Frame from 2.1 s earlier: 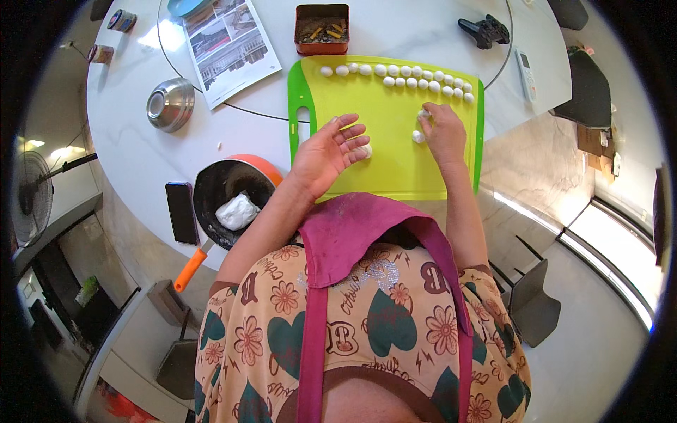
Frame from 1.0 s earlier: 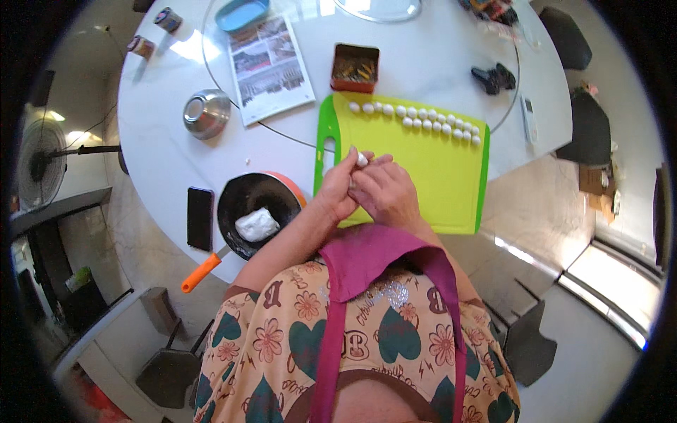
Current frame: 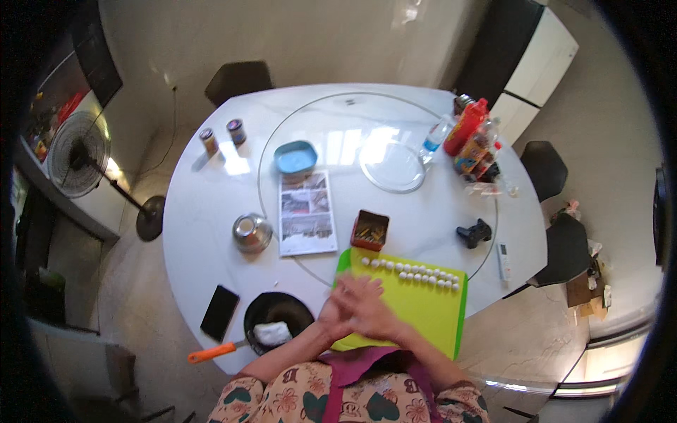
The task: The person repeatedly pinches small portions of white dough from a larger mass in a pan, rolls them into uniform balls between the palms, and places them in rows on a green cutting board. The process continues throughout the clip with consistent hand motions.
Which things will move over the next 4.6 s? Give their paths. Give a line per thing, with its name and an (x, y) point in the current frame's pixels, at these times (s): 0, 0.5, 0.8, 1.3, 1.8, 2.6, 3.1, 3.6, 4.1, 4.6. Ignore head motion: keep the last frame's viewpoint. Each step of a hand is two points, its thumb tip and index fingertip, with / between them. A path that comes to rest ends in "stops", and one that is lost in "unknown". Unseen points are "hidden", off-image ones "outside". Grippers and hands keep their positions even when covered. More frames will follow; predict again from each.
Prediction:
left hand: (340, 283)/(369, 269) (355, 276)/(381, 274) (350, 273)/(376, 271) (337, 275)/(364, 270) (366, 292)/(384, 287) (349, 276)/(384, 276) (349, 282)/(379, 276) (347, 277)/(376, 271) (358, 279)/(386, 280) (357, 291)/(375, 289)
right hand: (337, 324)/(330, 292) (327, 317)/(321, 281) (323, 317)/(317, 281) (327, 326)/(320, 291) (335, 302)/(331, 263) (325, 321)/(319, 286) (329, 308)/(329, 269) (324, 328)/(319, 292) (332, 309)/(332, 272) (336, 310)/(334, 270)

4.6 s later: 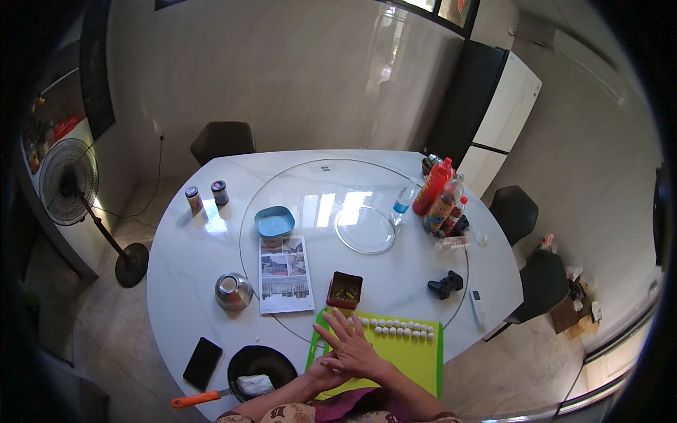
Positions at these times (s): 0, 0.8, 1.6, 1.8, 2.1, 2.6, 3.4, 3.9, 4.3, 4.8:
left hand: (336, 346)/(354, 343) (330, 339)/(361, 330) (327, 332)/(356, 329) (323, 338)/(351, 326) (321, 337)/(357, 329) (342, 345)/(363, 341) (327, 330)/(357, 328) (322, 343)/(354, 335) (324, 338)/(356, 338) (320, 333)/(354, 336)
right hand: (318, 362)/(315, 326) (313, 361)/(309, 328) (307, 389)/(295, 355) (310, 367)/(306, 332) (310, 367)/(304, 333) (319, 362)/(313, 327) (306, 369)/(300, 333) (301, 393)/(285, 357) (297, 378)/(289, 344) (337, 365)/(331, 353)

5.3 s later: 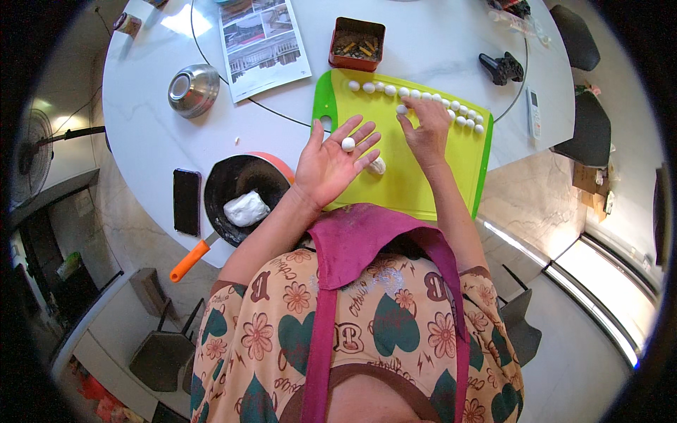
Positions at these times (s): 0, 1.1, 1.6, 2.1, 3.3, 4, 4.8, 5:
small white dough ball: (348, 144) (382, 111) (389, 101) stops
palm-sized white dough lump: (378, 165) (378, 165) (378, 165) (366, 140) (367, 150) (328, 160) (344, 157) (338, 164)
left hand: (317, 119)/(361, 118) (320, 124)/(352, 124) (322, 141)/(339, 140) (308, 132)/(320, 129) (316, 139)/(329, 135) (319, 124)/(335, 144) (329, 118)/(361, 126) (335, 119)/(352, 146)
right hand: (402, 117)/(406, 103) (384, 119)/(387, 108) (376, 135)/(380, 120) (365, 147)/(371, 130) (369, 158)/(372, 147) (352, 168)/(350, 142) (398, 135)/(393, 123) (395, 138)/(390, 126)

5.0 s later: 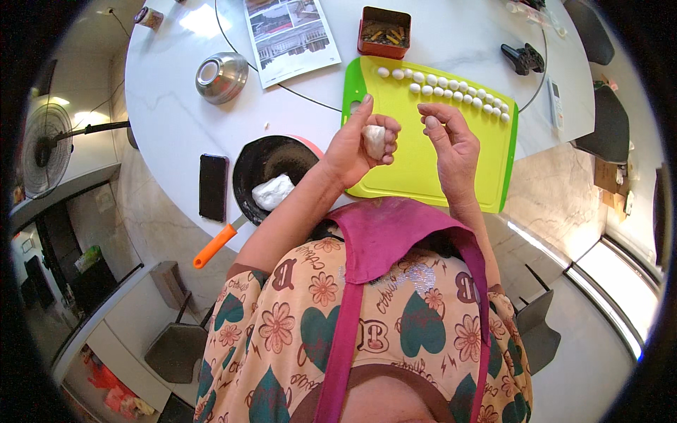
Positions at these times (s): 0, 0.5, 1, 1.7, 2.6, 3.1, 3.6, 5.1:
palm-sized white dough lump: (373, 141) hidden hidden (286, 153) (389, 156) (409, 114) hidden (395, 143)
left hand: (367, 101)/(386, 127) (321, 101)/(357, 91) (233, 164)/(271, 124) (246, 142)/(300, 111) (386, 152)/(390, 136) (367, 101)/(412, 102) (356, 92)/(407, 96) (396, 138)/(396, 128)
right hand: (428, 118)/(423, 108) (337, 124)/(331, 85) (249, 170)/(242, 131) (273, 149)/(272, 121) (405, 147)/(400, 124) (401, 105)/(402, 75) (378, 121)/(383, 85) (434, 137)/(433, 120)

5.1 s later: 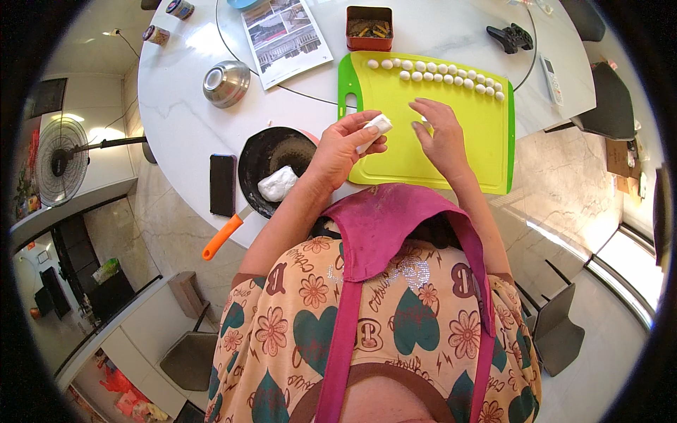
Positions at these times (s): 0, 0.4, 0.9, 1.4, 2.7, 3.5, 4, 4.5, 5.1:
palm-sized white dough lump: (374, 130) (379, 134) (377, 126) (374, 132) (376, 134) (376, 128) (325, 141) hidden hidden
small white dough piece: hidden (391, 134) (446, 110) (448, 119) stops
small white dough piece: hidden hidden hidden hidden (388, 133) hidden hidden (409, 129) hidden
small white dough piece: hidden hidden hidden hidden hidden hidden (408, 117) (439, 143) (439, 143)
left hand: (375, 126)/(377, 117) (381, 133)/(380, 126) (375, 129)/(375, 117) (378, 133)/(377, 124) (372, 131)/(372, 122) (369, 133)/(368, 124) (325, 145)/(322, 135) (281, 188)/(278, 185) (355, 122)/(382, 132)
right hand: (419, 123)/(415, 106) (390, 136)/(387, 123) (449, 124)/(441, 109) (389, 138)/(385, 122) (389, 134)/(386, 119) (391, 140)/(389, 119) (402, 124)/(401, 110) (438, 129)/(441, 118) (374, 160)/(375, 142)

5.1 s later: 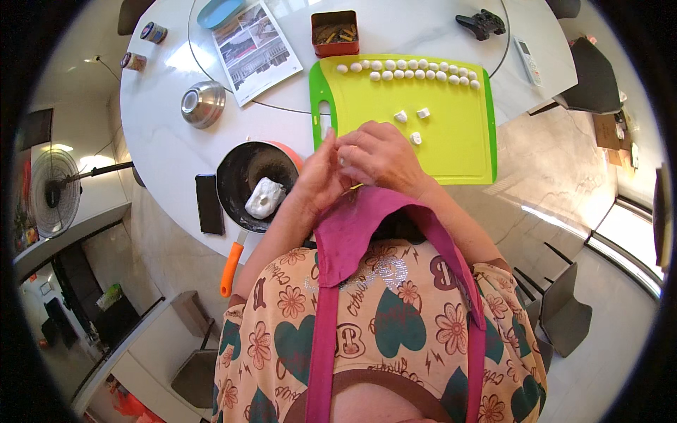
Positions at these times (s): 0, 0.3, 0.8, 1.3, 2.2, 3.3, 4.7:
left hand: (327, 130)/(355, 137) (301, 131)/(308, 158) (314, 123)/(333, 118) (327, 109)/(339, 119) (319, 103)/(351, 86) (303, 109)/(327, 88) (314, 114)/(353, 92)
right hand: (348, 166)/(347, 147) (386, 135)/(381, 126) (333, 156)/(330, 144) (327, 115)/(324, 81) (290, 164)/(254, 135) (289, 196)/(258, 151) (279, 166)/(248, 119)

